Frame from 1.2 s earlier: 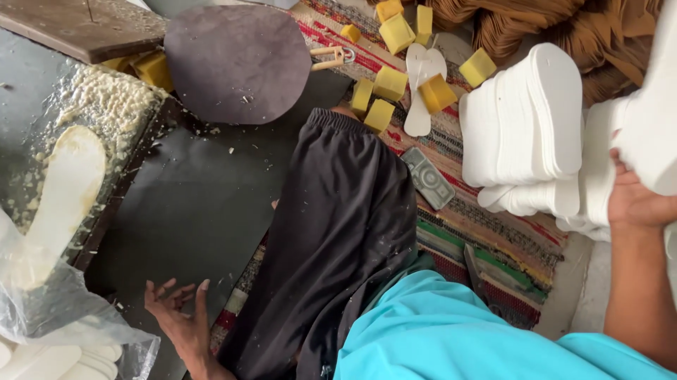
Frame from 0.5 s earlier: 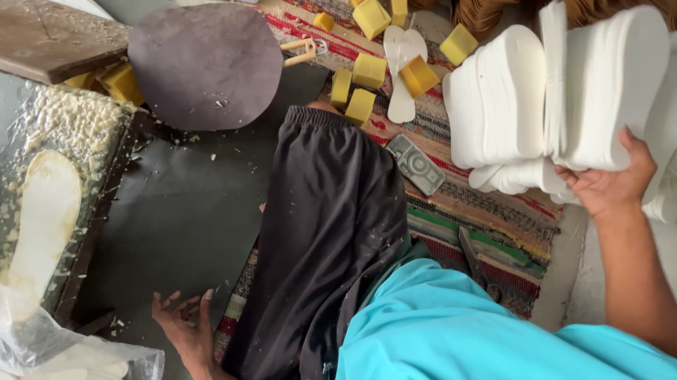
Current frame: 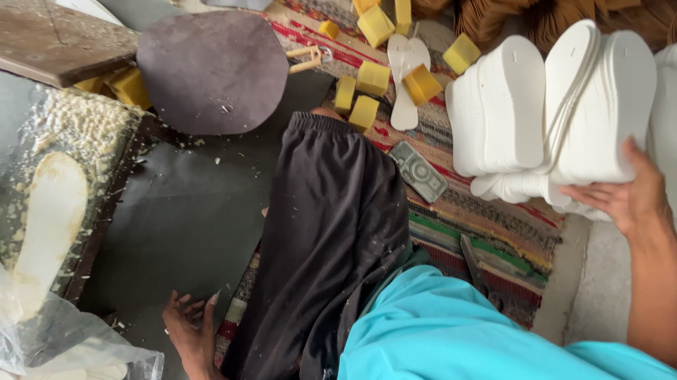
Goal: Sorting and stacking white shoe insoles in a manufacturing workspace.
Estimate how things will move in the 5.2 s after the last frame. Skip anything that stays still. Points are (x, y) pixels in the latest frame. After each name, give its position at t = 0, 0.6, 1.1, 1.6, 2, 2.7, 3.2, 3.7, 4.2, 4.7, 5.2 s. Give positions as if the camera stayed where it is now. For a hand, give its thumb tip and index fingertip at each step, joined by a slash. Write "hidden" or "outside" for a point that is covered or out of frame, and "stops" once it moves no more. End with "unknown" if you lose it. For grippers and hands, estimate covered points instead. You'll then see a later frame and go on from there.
thick stack of white insoles: (601, 106) (604, 84) hidden hidden hidden hidden hidden hidden hidden hidden hidden
small bunch of white insoles: hidden hidden outside outside outside outside outside outside outside outside (139, 323)
left hand: (213, 299)/(173, 292) (215, 304)/(185, 295) (208, 310)/(186, 302) (208, 312)/(189, 307) (164, 350)/(159, 345) outside outside outside outside (152, 349)/(132, 357) outside
right hand: (629, 140)/(606, 162) (556, 104)/(581, 104) unknown

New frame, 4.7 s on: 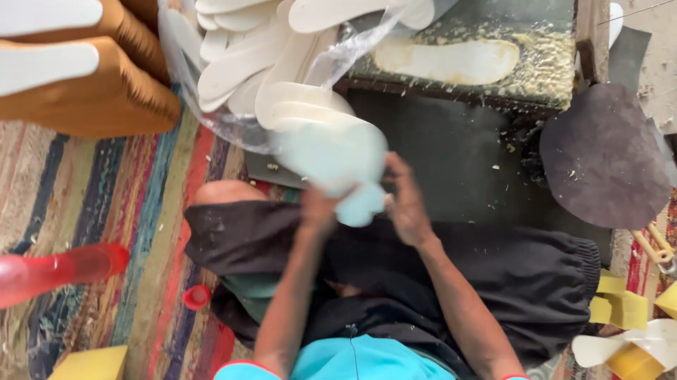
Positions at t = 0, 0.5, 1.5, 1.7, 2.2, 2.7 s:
small bunch of white insoles: (328, 153) (395, 172) (406, 155) (406, 153) (443, 155) (420, 159)
small bunch of white insoles: (291, 58) (291, 58) (281, 51) (203, 76) (296, 157) (390, 173)
left hand: (346, 172)/(331, 154) (275, 114)/(264, 117) (279, 83)/(264, 69) (229, 100)/(224, 76) (317, 191)/(345, 175) (401, 215)/(383, 162)
right hand: (381, 189)/(389, 165) (414, 181)/(411, 157) (412, 172)/(420, 156) (413, 173)/(423, 157) (431, 174)/(439, 158) (398, 178)/(413, 154)

